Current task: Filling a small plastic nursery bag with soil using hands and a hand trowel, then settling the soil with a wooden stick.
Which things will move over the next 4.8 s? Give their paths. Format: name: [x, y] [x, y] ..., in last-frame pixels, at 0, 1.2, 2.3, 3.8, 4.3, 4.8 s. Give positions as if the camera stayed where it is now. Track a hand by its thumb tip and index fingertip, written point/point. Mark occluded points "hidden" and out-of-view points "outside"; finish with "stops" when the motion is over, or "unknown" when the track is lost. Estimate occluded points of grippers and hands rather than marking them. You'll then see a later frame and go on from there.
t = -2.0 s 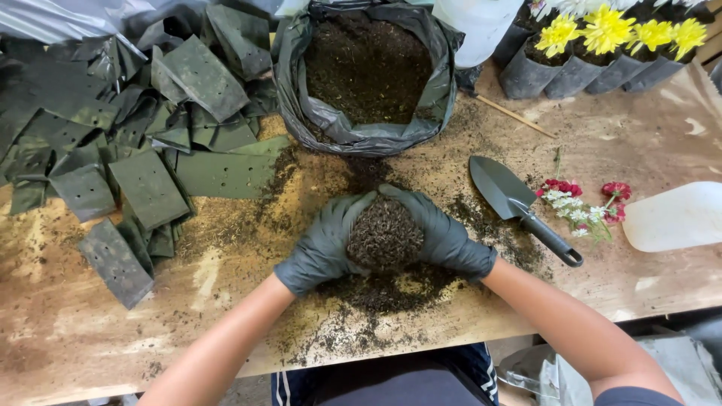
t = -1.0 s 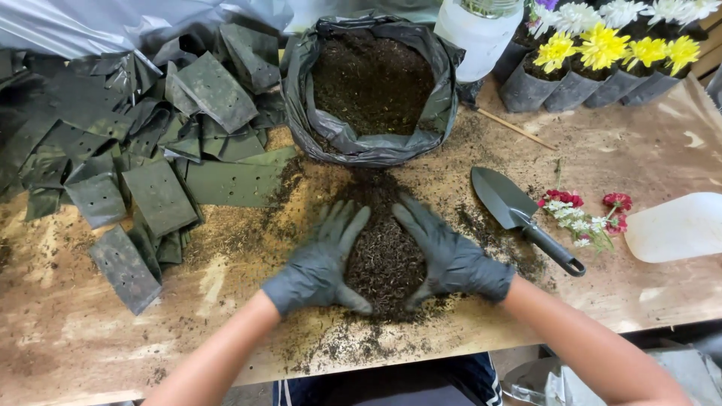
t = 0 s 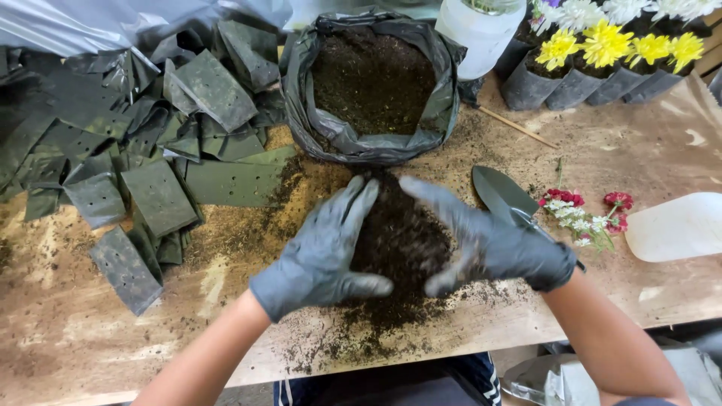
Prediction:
pile of dark potting soil: [395, 242] [401, 242] [387, 242] [385, 239] [400, 237] [383, 231]
left hand: [397, 291]/[373, 184] [388, 233]/[374, 175] [379, 248]/[381, 205] [370, 274]/[367, 199] [384, 235]/[383, 166] [346, 232]/[337, 194]
right hand: [428, 291]/[403, 185] [416, 203]/[397, 185] [394, 237]/[388, 199] [386, 254]/[387, 186] [409, 226]/[399, 167] [373, 320]/[347, 289]

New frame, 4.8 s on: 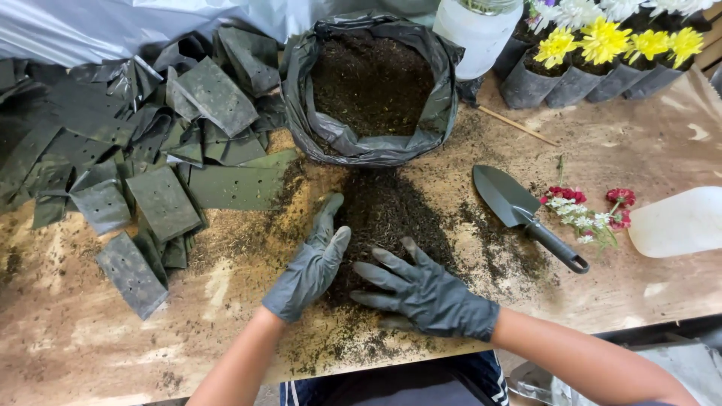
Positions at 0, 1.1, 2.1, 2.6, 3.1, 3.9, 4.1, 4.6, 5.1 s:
pile of dark potting soil: [386, 231] [387, 252] [386, 250] [388, 248] [400, 238] [391, 258] [393, 255] [388, 258] [398, 251]
left hand: [349, 232]/[339, 195] [361, 306]/[353, 197] [364, 281]/[371, 191] [352, 266]/[364, 208] [368, 212]/[374, 179] [347, 227]/[332, 191] [342, 226]/[327, 185] [363, 281]/[352, 191] [382, 287]/[383, 216]
right hand: [377, 320]/[351, 289] [429, 288]/[415, 193] [408, 277]/[390, 187] [389, 264]/[393, 196] [437, 262]/[431, 197] [397, 206]/[387, 178] [384, 189]/[373, 187] [381, 266]/[377, 242] [398, 265]/[388, 209]

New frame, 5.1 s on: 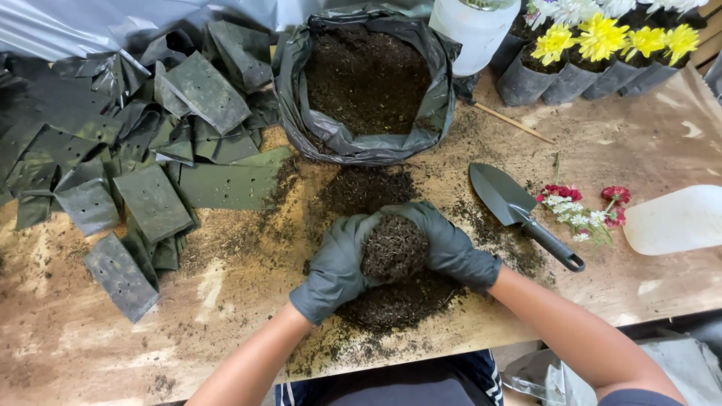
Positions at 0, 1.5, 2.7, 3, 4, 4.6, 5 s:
dark hand trowel: [518, 212] [502, 128] [448, 162] [480, 211] [507, 209] stops
pile of dark potting soil: [394, 250] [392, 255] [392, 255] [392, 255] [383, 245] [374, 254] [385, 244]
left hand: [378, 287]/[378, 216] [372, 245]/[356, 201] [341, 227]/[327, 189] [359, 232]/[338, 192] [326, 223]/[367, 222] [363, 240]/[347, 191] [379, 281]/[371, 201]
right hand: [394, 265]/[383, 209] [502, 150]/[515, 155] [477, 178]/[473, 175] [498, 237]/[502, 220] [390, 230]/[385, 215] [383, 254]/[372, 240] [401, 274]/[400, 187]

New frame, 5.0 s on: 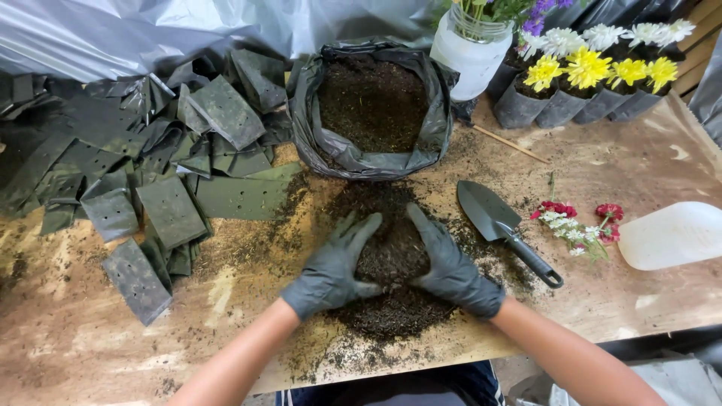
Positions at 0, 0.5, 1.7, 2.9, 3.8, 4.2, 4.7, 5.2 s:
pile of dark potting soil: [390, 257] [393, 259] [385, 266] [393, 237] [388, 250] [398, 248] [397, 253] [387, 252]
left hand: [384, 293]/[377, 216] [385, 236]/[365, 179] [378, 314]/[368, 225] [321, 218]/[328, 197] [391, 275]/[378, 211] [379, 245]/[381, 214] [382, 279]/[374, 201] [372, 264]/[373, 217]
right hand: [406, 287]/[406, 203] [413, 225]/[404, 193] [403, 307]/[391, 222] [337, 298]/[327, 281] [390, 269]/[391, 197] [398, 242]/[392, 212] [410, 278]/[394, 200] [390, 266]/[389, 217]

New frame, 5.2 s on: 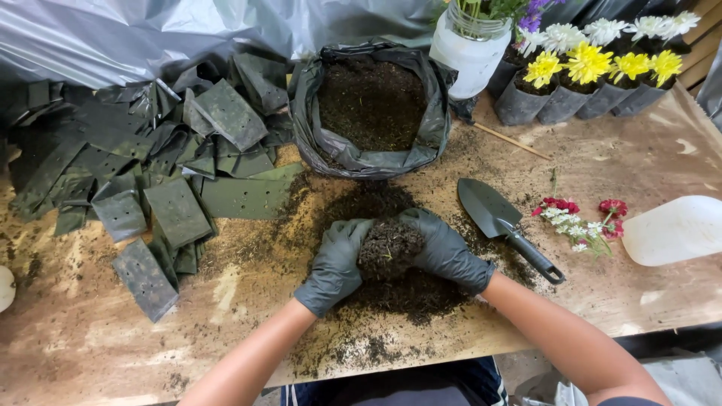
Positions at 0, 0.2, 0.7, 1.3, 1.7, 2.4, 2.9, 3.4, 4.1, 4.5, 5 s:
small black plastic nursery bag: [231, 114] [231, 114] [231, 114] [231, 114] [231, 114] [231, 114] [231, 114] [218, 117] [397, 206] [378, 220] [401, 258]
pile of dark potting soil: [389, 251] [393, 251] [381, 263] [390, 253] [394, 248] [381, 208] stops
left hand: [375, 263]/[375, 217] [352, 265]/[375, 220] [362, 221]/[355, 191] [387, 288]/[382, 218] [384, 259]/[380, 204] [327, 179]/[301, 163] [237, 151]/[221, 150] [239, 137]/[225, 140] [358, 223]/[361, 215] [330, 231]/[324, 187] [369, 253]/[383, 215]
right hand: [392, 265]/[391, 217] [402, 251]/[396, 218] [387, 248]/[380, 245] [394, 286]/[394, 212] [391, 254]/[387, 208] [405, 240]/[404, 234] [401, 228]/[407, 225] [399, 229]/[408, 224] [424, 210]/[423, 201] [379, 243]/[373, 235] [374, 277]/[363, 263]

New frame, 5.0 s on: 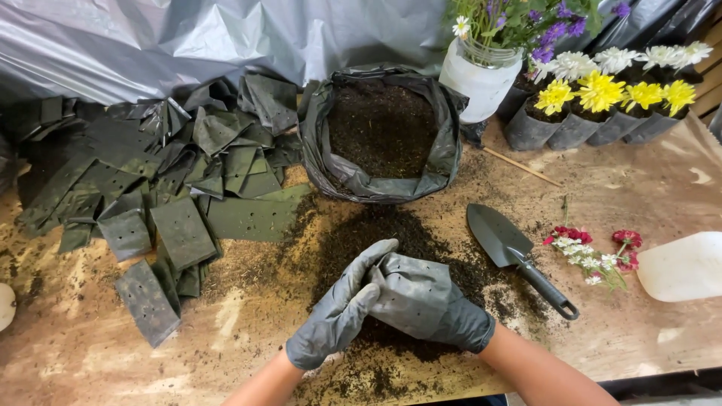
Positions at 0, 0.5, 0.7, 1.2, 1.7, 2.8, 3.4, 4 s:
dark hand trowel: [514, 255] [514, 255] [514, 255] [514, 255] [514, 255] [514, 255] [514, 253] [536, 282]
small black plastic nursery bag: [411, 295] [419, 293] [417, 288] [418, 307] [415, 314] [409, 304] [333, 262] [333, 247]
left hand: [377, 287]/[391, 245] [383, 302]/[393, 283] [386, 293]/[387, 294] [399, 337]/[402, 264] [401, 325]/[412, 274] [385, 300]/[403, 271] [299, 230]/[337, 217] [294, 231]/[323, 216]
right hand: [380, 306]/[369, 290] [383, 276]/[370, 259] [361, 266]/[356, 241] [390, 313]/[375, 304] [373, 327]/[364, 305] [373, 308]/[364, 311] [509, 263]/[537, 256] [544, 315]/[554, 284]

